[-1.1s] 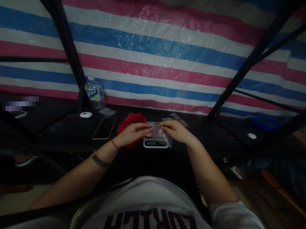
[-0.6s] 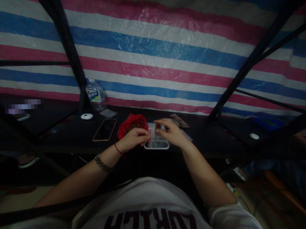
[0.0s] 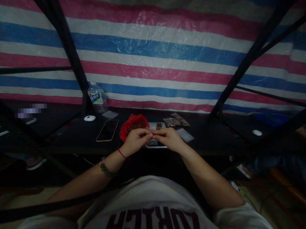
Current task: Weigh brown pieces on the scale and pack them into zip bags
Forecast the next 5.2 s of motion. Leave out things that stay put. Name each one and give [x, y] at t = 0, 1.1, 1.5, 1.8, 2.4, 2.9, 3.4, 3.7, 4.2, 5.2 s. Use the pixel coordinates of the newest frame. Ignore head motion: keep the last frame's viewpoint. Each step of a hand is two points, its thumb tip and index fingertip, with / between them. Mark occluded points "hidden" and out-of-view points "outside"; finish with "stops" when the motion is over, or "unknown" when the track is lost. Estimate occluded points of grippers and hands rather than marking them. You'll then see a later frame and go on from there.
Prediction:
small clear zip bag: [153, 140] [150, 136] [147, 136] [141, 125] [142, 124] [140, 125] [138, 124] [136, 126] [129, 124] hidden
small clear plastic cup: [159, 126] [159, 126] [159, 127] [159, 127] [154, 121] [146, 121] [150, 121] [160, 127] [158, 127] [134, 127]
left hand: [153, 135]/[152, 138] [153, 144]/[153, 130] [150, 143]/[150, 127] [146, 128]/[144, 119] [148, 130]/[145, 120] [147, 129]/[144, 120] [144, 126]/[143, 118] [135, 115]/[139, 113] [122, 109]/[135, 110] unknown
right hand: [153, 137]/[149, 136] [151, 137]/[148, 132] [152, 134]/[150, 130] [160, 129]/[163, 122] [150, 125]/[151, 119] [145, 125]/[143, 119] [151, 126]/[148, 116] [160, 129]/[159, 122] [156, 127]/[152, 124] [137, 132]/[132, 130]

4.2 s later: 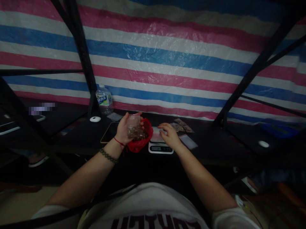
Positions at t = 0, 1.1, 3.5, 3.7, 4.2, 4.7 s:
small clear plastic cup: [163, 132] [139, 131] [141, 133] [140, 134] [141, 131] [145, 127]
right hand: [160, 131]/[156, 128] [141, 135]/[136, 133] [142, 135]/[140, 135] [141, 136]/[139, 136] [140, 136]/[137, 132] [143, 132]/[142, 126]

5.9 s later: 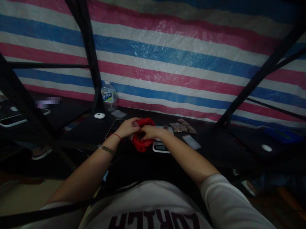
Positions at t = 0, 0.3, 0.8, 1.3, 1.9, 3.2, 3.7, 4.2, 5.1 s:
right hand: [142, 140]/[138, 136] [143, 136]/[139, 134] [142, 137]/[138, 133] [144, 132]/[139, 133] [143, 135]/[139, 136] [161, 123]/[158, 122] [167, 127]/[164, 126] [168, 126]/[165, 126] [149, 126]/[145, 126]

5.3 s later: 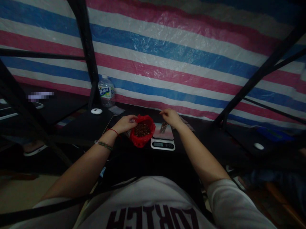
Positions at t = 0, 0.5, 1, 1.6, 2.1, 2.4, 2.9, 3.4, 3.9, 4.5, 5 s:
small clear zip bag: hidden [139, 121] [160, 137] [162, 140] [161, 139] [162, 138] [144, 122] [145, 125] [146, 126] [146, 124] [146, 133]
small clear plastic cup: [163, 128] [163, 128] [163, 128] [163, 128] [163, 128] [164, 128] [165, 127] [162, 121] [155, 123] [158, 122] [165, 128]
left hand: [137, 124]/[138, 119] [145, 125]/[144, 115] [161, 145]/[168, 127] [150, 141]/[161, 128] [158, 144]/[163, 133] [165, 150]/[167, 127] [153, 121]/[150, 117] [152, 128]/[149, 123] [154, 130]/[151, 125] [154, 127]/[151, 122] [147, 120]/[158, 124]
right hand: [163, 115]/[159, 114] [166, 123]/[168, 120] [160, 140]/[160, 147] [168, 146]/[162, 137] [167, 146]/[163, 137] [164, 143]/[159, 137] [165, 129]/[166, 121] [158, 126]/[158, 119] [154, 128]/[151, 121] [158, 127]/[154, 115] [165, 131]/[164, 121]

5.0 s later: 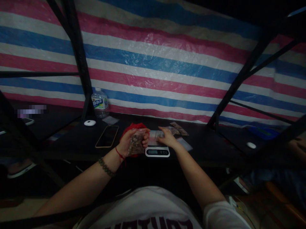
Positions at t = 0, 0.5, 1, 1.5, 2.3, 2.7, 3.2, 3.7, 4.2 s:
small clear zip bag: [137, 142] [149, 153] [155, 143] [157, 143] [159, 142] [157, 143] [156, 144] [156, 146] [155, 149]
left hand: [137, 129]/[149, 132] [152, 145]/[158, 149] [159, 151]/[160, 144] [158, 146]/[157, 139] [153, 137]/[150, 137] [153, 137]/[150, 137] [153, 140]/[152, 140] [153, 142]/[153, 142] [154, 144]/[154, 145]
right hand: [159, 138]/[158, 128] [157, 147]/[156, 147] [160, 140]/[159, 134] [162, 136]/[162, 138] [163, 136]/[164, 137] [161, 137]/[162, 137] [160, 140]/[160, 140] [158, 142]/[158, 143] [157, 145]/[156, 145]

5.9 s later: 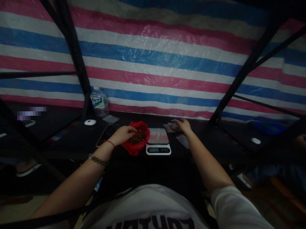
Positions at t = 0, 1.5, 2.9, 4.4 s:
small clear plastic cup: hidden [139, 136] [137, 132] [142, 129]
left hand: [135, 133]/[137, 133] [136, 143]/[136, 141] [135, 133]/[139, 129] [133, 134]/[136, 134]
right hand: [176, 120]/[176, 121] [141, 137]/[138, 137] [136, 139]/[133, 132] [141, 133]/[141, 126]

